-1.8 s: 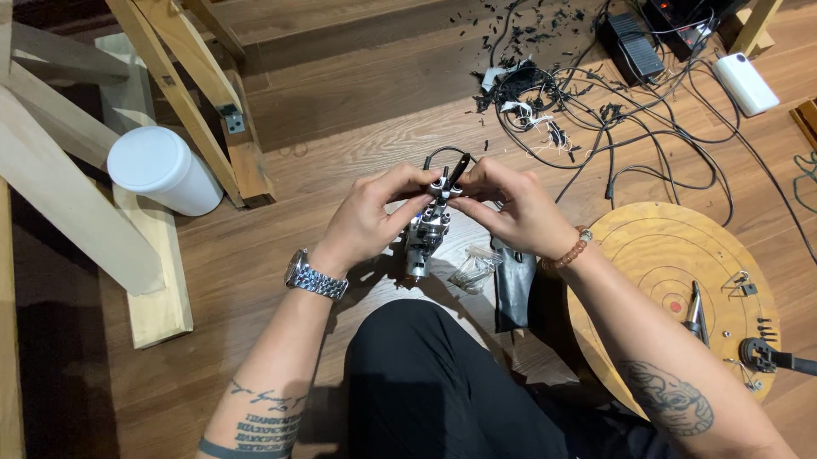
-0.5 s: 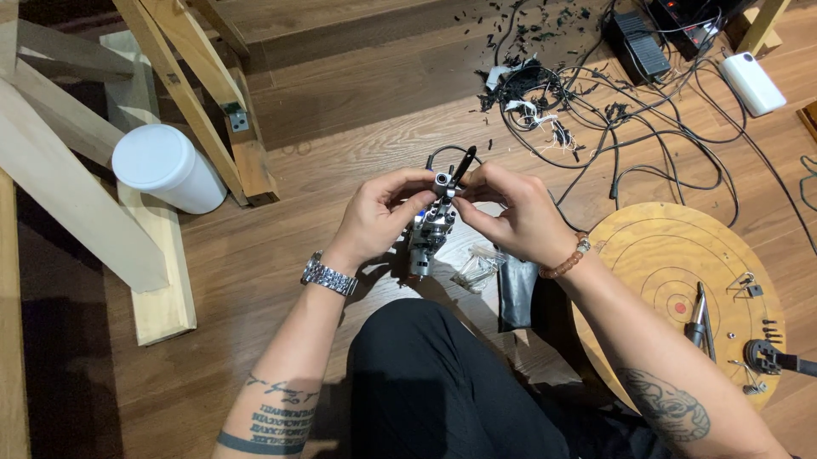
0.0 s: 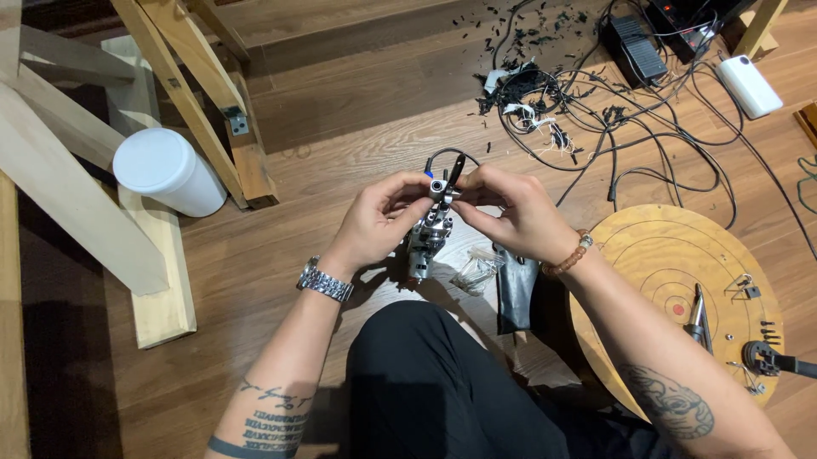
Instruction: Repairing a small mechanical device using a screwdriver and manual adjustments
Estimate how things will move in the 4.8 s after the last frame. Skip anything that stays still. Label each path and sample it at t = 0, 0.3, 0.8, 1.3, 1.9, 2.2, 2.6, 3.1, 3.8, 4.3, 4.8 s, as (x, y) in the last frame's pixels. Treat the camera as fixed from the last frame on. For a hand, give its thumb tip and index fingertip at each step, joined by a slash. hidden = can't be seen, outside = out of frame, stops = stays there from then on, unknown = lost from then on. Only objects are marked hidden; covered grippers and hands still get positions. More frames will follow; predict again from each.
left hand: (430, 201)/(436, 179) (437, 189)/(440, 180) (438, 182)/(440, 177) (435, 188)/(439, 181) (435, 186)/(438, 179) (432, 188)/(434, 182) (434, 189)/(436, 182) (435, 186)/(437, 186) (438, 184)/(440, 188) (436, 182)/(441, 193) (433, 183)/(441, 195)

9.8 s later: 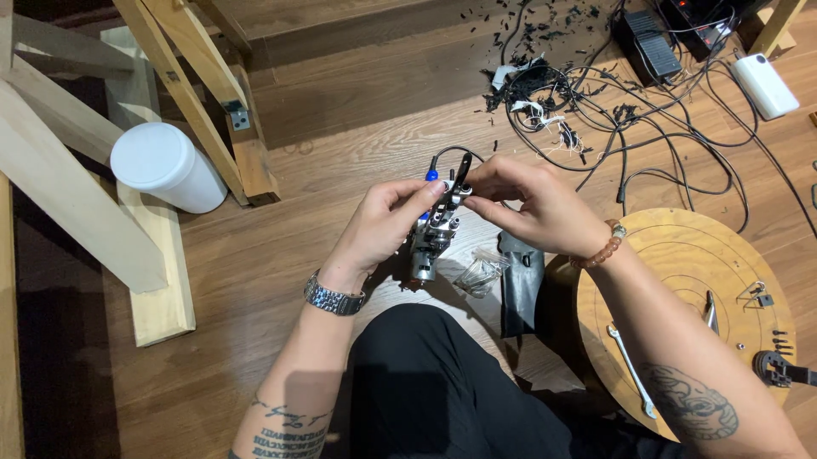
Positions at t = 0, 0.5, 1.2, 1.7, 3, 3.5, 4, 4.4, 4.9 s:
right hand: (474, 206)/(463, 187) (470, 212)/(469, 197) (472, 210)/(470, 196) (468, 206)/(463, 192) (465, 208)/(471, 190) (459, 205)/(443, 181) (463, 210)/(448, 185) stops

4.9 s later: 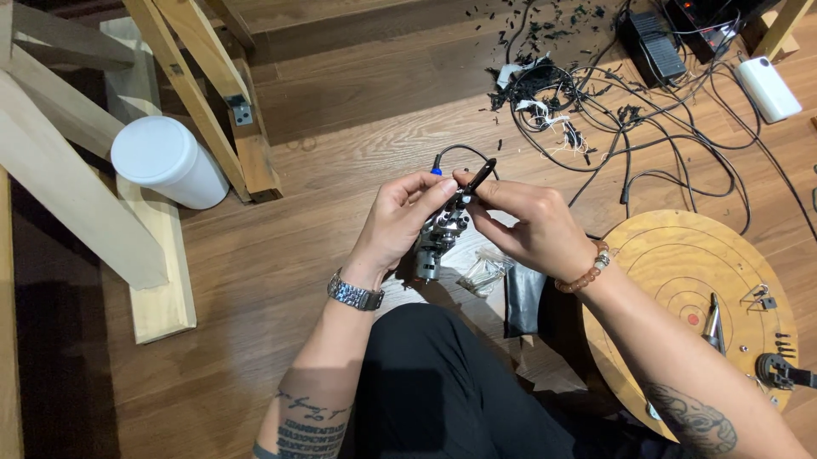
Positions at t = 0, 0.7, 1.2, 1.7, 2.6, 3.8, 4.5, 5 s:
metal mechanical device with blue handle: (444, 227) (444, 227) (445, 225) (445, 224) (454, 221) (460, 219) (459, 206) (457, 210)
left hand: (454, 185)/(455, 184) (429, 188)/(454, 190) (435, 204)/(452, 190) (435, 205)/(448, 188) (454, 183)/(458, 178) (451, 182)/(466, 187) (442, 186)/(459, 192) (440, 191)/(455, 193)
right hand: (478, 209)/(458, 187) (479, 211)/(458, 187) (478, 211)/(458, 185) (480, 210)/(457, 184) (478, 210)/(477, 189) (475, 210)/(474, 185) (458, 187)/(445, 188) (460, 197)/(448, 192)

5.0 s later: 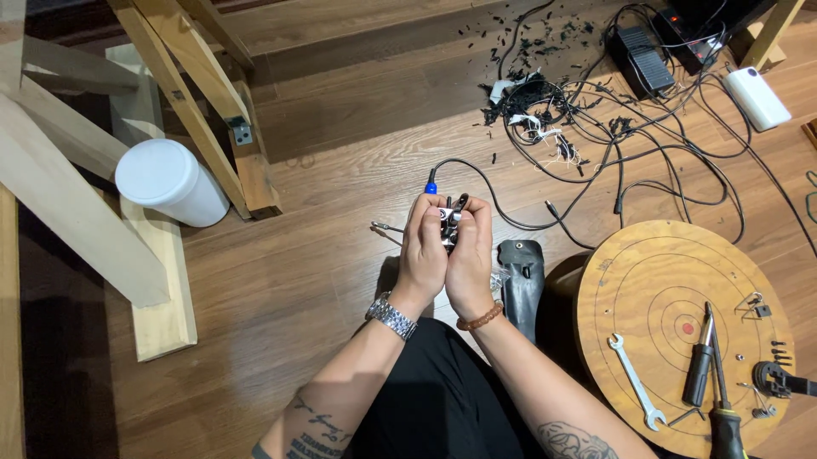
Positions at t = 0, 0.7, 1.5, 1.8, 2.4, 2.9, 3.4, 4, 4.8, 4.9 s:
left hand: (431, 209)/(446, 210) (430, 213)/(441, 204) (428, 214)/(433, 204) (424, 215)/(433, 206) (428, 229)/(436, 210) (437, 232)/(437, 213) (437, 233)/(425, 211) (437, 232)/(424, 210) (432, 229)/(431, 211) (430, 230)/(431, 214)
right hand: (451, 214)/(440, 209) (449, 216)/(442, 207) (453, 219)/(451, 205) (460, 224)/(459, 208) (430, 247)/(462, 213) (431, 237)/(464, 204) (431, 241)/(465, 208) (425, 241)/(459, 207) stops

